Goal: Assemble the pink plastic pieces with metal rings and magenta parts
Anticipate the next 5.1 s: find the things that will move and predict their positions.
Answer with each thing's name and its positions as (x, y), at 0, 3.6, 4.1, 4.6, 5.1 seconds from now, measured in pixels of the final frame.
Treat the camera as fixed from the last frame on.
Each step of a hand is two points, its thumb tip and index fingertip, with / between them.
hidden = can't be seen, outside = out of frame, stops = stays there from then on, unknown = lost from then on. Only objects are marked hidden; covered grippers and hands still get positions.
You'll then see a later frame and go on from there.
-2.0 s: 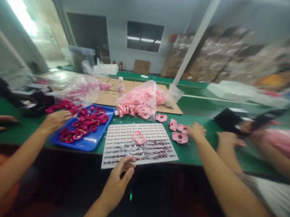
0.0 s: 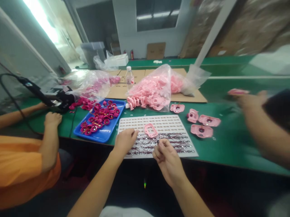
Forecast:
pink plastic shell: hidden hidden hidden (156, 131) (159, 160)
left hand: (138, 133)/(136, 137) (148, 107)/(146, 107) (154, 103)/(152, 103) (157, 131)/(159, 129) (162, 163)/(167, 152)

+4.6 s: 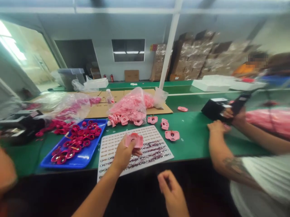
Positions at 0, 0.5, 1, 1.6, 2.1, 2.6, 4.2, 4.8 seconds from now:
pink plastic shell: (134, 140) (139, 160) (134, 165) (119, 172) (50, 188) (69, 182) (121, 172) (159, 154)
left hand: (135, 140)/(137, 138) (139, 163)/(143, 154) (130, 171)/(136, 164) (117, 183)/(114, 164) (36, 192)/(51, 178) (49, 187)/(63, 172) (123, 169)/(127, 165) unknown
right hand: (162, 171)/(160, 178) (146, 159)/(142, 161) (134, 161)/(133, 160) (114, 165)/(113, 164) (81, 149)/(81, 142) (81, 158)/(79, 149) (130, 187)/(122, 170) unknown

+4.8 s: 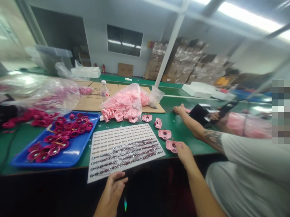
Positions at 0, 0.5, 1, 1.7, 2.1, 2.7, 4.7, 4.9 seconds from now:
pink plastic shell: (155, 151) (175, 141) stops

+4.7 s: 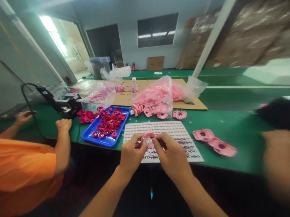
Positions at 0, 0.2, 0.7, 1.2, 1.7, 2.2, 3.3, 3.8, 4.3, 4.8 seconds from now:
pink plastic shell: (149, 139) (148, 141) (151, 146) (144, 146) (122, 149) (99, 153) (133, 155) (139, 155) (145, 157) (147, 153)
round magenta part: hidden hidden hidden hidden hidden (107, 133) (133, 160) (137, 164) (140, 167) hidden
left hand: (146, 142)/(146, 137) (144, 146)/(145, 138) (144, 151)/(147, 142) (134, 145)/(136, 139) (119, 152)/(118, 142) (84, 152)/(95, 144) (121, 152)/(134, 146) (127, 158)/(136, 155) (134, 157)/(147, 160) (150, 156)/(152, 148)
right hand: (159, 141)/(157, 142) (153, 142)/(151, 143) (154, 142)/(154, 140) (144, 147)/(144, 135) (120, 144)/(118, 143) (106, 135)/(109, 133) (142, 167)/(132, 160) (146, 172)/(139, 168) (149, 171)/(140, 164) (155, 170)/(153, 160)

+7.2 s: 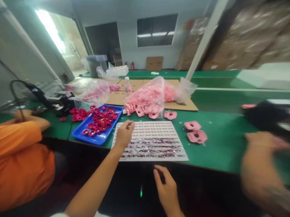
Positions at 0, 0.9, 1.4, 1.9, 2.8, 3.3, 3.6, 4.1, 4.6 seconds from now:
pink plastic shell: hidden hidden hidden hidden (129, 129) (108, 144) (99, 146) (71, 147) (82, 147)
round magenta part: hidden hidden hidden hidden hidden hidden hidden (100, 126) (91, 134)
left hand: (137, 127)/(138, 125) (100, 150)/(104, 146) (108, 146)/(112, 146) (131, 129)/(131, 136) (128, 128)/(129, 125) (109, 146)/(111, 139) (103, 150)/(102, 135) (67, 150)/(75, 142) (76, 146)/(89, 140)

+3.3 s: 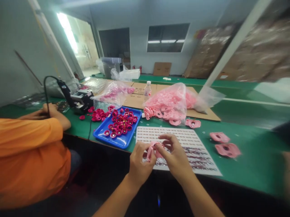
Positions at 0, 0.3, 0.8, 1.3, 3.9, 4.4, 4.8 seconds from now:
pink plastic shell: (153, 151) (141, 152) (104, 149) (118, 150) (151, 165) (215, 148) hidden
round magenta part: hidden hidden (125, 128) (132, 138) (155, 166) hidden hidden
left hand: (153, 153)/(154, 145) (145, 156)/(143, 140) (102, 152)/(107, 143) (113, 149)/(123, 143) (149, 160)/(155, 153) (179, 160)/(187, 161) (181, 175)/(181, 168)
right hand: (162, 144)/(160, 141) (143, 144)/(139, 146) (125, 126)/(129, 125) (133, 141)/(133, 131) (164, 175)/(159, 164) (226, 151)/(217, 142) unknown

